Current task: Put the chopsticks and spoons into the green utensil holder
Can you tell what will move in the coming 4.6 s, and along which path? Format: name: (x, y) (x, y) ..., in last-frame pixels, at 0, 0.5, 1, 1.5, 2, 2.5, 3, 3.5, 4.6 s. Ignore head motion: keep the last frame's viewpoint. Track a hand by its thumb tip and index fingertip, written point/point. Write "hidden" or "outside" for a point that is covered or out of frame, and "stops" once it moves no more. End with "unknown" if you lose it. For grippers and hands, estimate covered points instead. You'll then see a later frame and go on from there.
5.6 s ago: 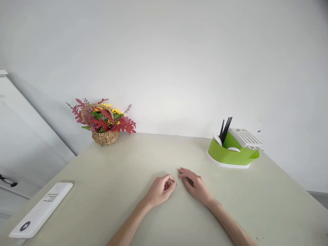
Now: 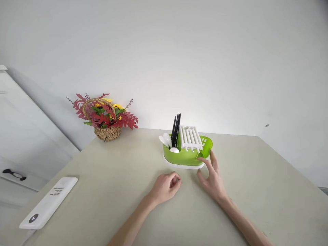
bunch of black chopsticks: (175, 132) (175, 132) (175, 132) (175, 132) (175, 132) (178, 133) (180, 133) (201, 96) (113, 184)
left hand: (181, 182)/(181, 185) (181, 182)/(180, 185) (189, 193)/(187, 192) (180, 119)/(173, 115) (189, 115)/(172, 113) (184, 120)/(180, 123) (182, 114)/(183, 123) (166, 68)/(175, 86) (136, 141)/(132, 152)
right hand: (199, 170)/(197, 160) (206, 167)/(213, 156) (210, 164)/(211, 161) (209, 162)/(209, 160) (208, 161)/(207, 159) (208, 161)/(207, 159) (208, 162)/(207, 160) (208, 162)/(206, 160) (208, 165)/(207, 162)

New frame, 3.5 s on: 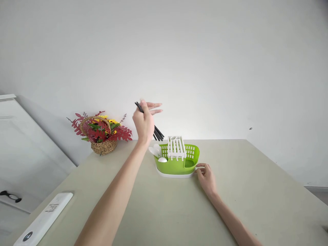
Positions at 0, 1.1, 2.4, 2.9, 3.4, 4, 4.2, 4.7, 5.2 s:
bunch of black chopsticks: (151, 123) (103, 192) (98, 204) (93, 218) stops
left hand: (142, 97)/(154, 107) (130, 153)/(126, 164) (126, 174)/(125, 175) (121, 165)/(121, 167) (146, 159)/(140, 150) (165, 163)/(167, 153) (168, 165)/(168, 150) (169, 161)/(167, 157) (168, 161)/(166, 158)

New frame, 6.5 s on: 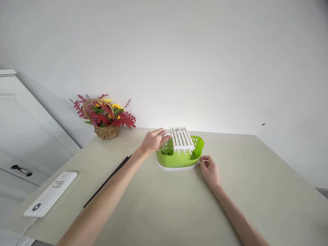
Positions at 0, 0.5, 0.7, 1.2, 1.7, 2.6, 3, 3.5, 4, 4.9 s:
bunch of white spoons: (164, 139) (162, 135) (163, 134) (160, 134) (158, 132) (131, 131) (122, 167) (122, 184) (124, 187) (128, 188)
left hand: (170, 137)/(165, 139) (171, 124)/(164, 127) (171, 123)/(164, 127) (167, 123)/(161, 126) (166, 117)/(158, 124) (127, 106)/(127, 124) (135, 143)/(125, 156) (141, 159)/(128, 166) (144, 161)/(130, 168) (147, 162)/(136, 172)

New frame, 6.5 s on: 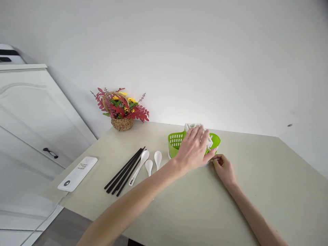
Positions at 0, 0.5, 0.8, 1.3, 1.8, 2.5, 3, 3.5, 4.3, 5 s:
green utensil holder: (193, 146) (173, 134) (158, 132) (154, 131) stops
left hand: (216, 148)/(213, 133) (179, 128)/(182, 122) (159, 124)/(163, 118) (167, 143)/(169, 132) (185, 203)/(182, 210) (180, 209)/(178, 218) (178, 213)/(178, 217) (178, 212)/(179, 216) unknown

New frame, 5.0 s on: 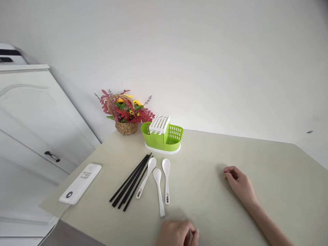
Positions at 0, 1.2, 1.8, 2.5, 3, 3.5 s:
left hand: (190, 235)/(192, 240) (129, 201)/(123, 191) (130, 202)/(120, 191) (130, 202)/(121, 193) stops

